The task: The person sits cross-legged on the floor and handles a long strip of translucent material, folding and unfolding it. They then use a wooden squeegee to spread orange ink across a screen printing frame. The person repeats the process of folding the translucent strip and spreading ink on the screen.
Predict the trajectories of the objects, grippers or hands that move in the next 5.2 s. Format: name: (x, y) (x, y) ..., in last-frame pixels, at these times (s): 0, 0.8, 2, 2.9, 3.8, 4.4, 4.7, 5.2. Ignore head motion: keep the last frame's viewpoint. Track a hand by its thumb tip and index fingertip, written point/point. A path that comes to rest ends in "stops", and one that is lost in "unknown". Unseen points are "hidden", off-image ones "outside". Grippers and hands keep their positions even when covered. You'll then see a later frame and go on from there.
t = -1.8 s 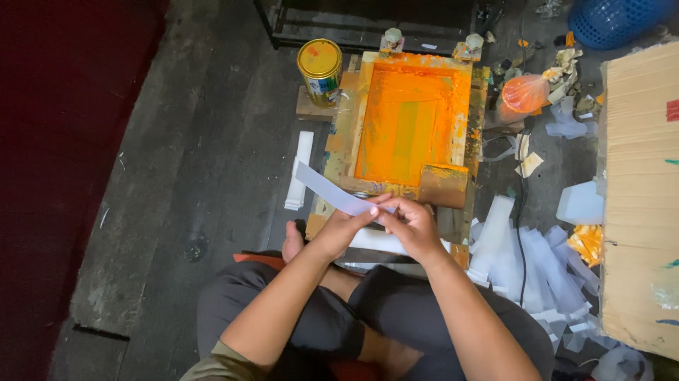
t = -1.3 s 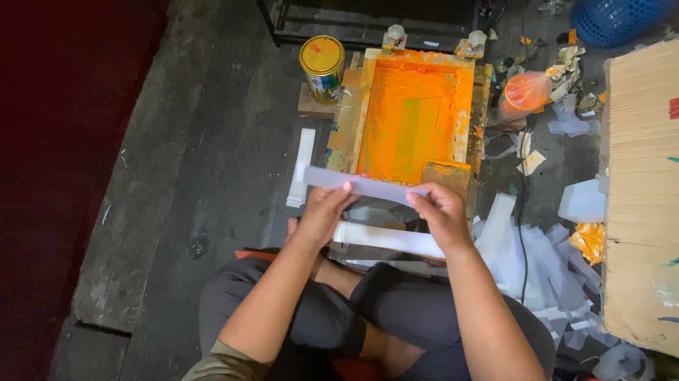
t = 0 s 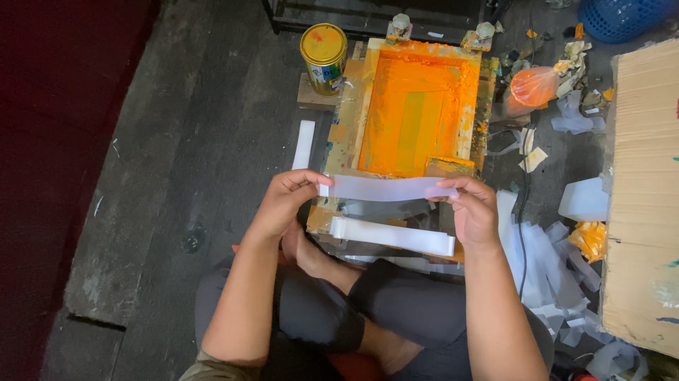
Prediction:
translucent white strip: (386, 189) (391, 174) (429, 221) (435, 220) (384, 191) (377, 174) (374, 172) (342, 187)
left hand: (320, 187)/(331, 179) (332, 176)/(328, 165) (384, 218)/(388, 202) (376, 209)/(382, 201) (323, 165)/(325, 178) (327, 169)/(320, 158) (318, 168)/(298, 140) (356, 190)/(366, 165)
right hand: (453, 194)/(439, 184) (448, 188)/(454, 154) (392, 214)/(390, 171) (406, 212)/(388, 179) (434, 201)/(416, 169) (432, 186)/(431, 175) (433, 183)/(433, 174) (400, 198)/(402, 187)

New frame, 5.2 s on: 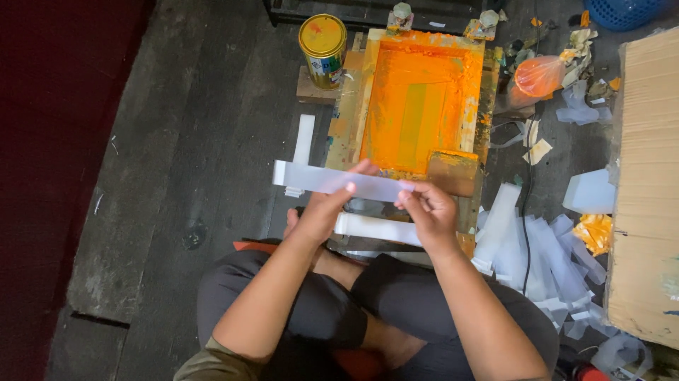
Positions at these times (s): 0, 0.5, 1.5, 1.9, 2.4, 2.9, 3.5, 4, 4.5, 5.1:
translucent white strip: (343, 183) (349, 194) (379, 174) (392, 171) (394, 171) (393, 169) (393, 169) (397, 175) (403, 173) (404, 172)
left hand: (357, 186)/(367, 160) (384, 200)/(388, 191) (343, 171)/(349, 171) (333, 161)/(339, 166) (333, 164)/(328, 160) (333, 164)/(330, 158) (332, 167)/(329, 161) (331, 166)/(332, 166) (328, 175)/(337, 165) (340, 171)/(336, 159)
right hand: (402, 193)/(403, 183) (381, 204)/(381, 193) (437, 181)/(439, 171) (451, 179)/(455, 166) (452, 178)/(456, 167) (452, 177)/(455, 167) (453, 178)/(454, 171) (459, 182)/(462, 182) (468, 187)/(466, 177) (456, 180)/(475, 164)

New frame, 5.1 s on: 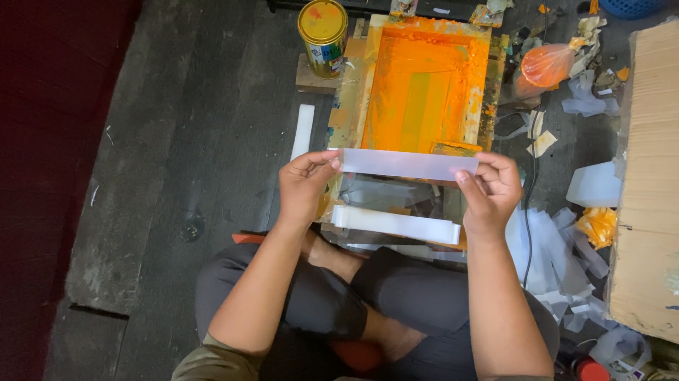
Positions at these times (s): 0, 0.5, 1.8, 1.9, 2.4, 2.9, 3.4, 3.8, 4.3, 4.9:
translucent white strip: (406, 164) (412, 166) (446, 209) (443, 208) (437, 201) (429, 185) (402, 170) (392, 166) (381, 162) (371, 167)
left hand: (340, 163)/(337, 151) (343, 164)/(338, 153) (385, 217)/(394, 196) (386, 216)/(394, 196) (379, 198)/(386, 187) (356, 176)/(360, 175) (338, 163)/(334, 154) (335, 159)/(326, 152) (321, 156)/(310, 129) (336, 172)/(347, 149)
right hand: (459, 172)/(479, 156) (446, 188)/(447, 150) (399, 201)/(383, 169) (399, 201)/(382, 171) (409, 196)/(389, 167) (434, 186)/(413, 156) (461, 176)/(442, 147) (453, 176)/(445, 154) (441, 173)/(440, 160) (432, 179)/(433, 164)

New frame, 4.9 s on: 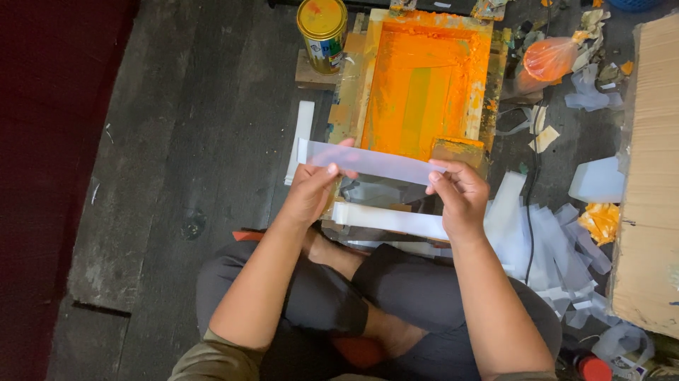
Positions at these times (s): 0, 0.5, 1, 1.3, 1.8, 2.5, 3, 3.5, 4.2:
translucent white strip: (371, 163) (348, 176) (336, 192) (333, 191) (338, 194) (363, 189) (383, 184) (394, 180) (385, 155)
left hand: (336, 169)/(347, 146) (379, 182)/(377, 167) (391, 197)/(392, 189) (390, 195)/(392, 190) (386, 196)/(389, 193) (385, 183)/(374, 183) (385, 187)/(359, 194) (376, 183)/(372, 179) (329, 154)/(327, 145)
right hand: (433, 175)/(434, 160) (407, 186)/(408, 173) (381, 198)/(380, 188) (383, 200)/(380, 187) (394, 198)/(389, 184) (421, 189)/(417, 172) (438, 181)/(436, 164) (448, 180)/(446, 165) (443, 163)/(444, 157)

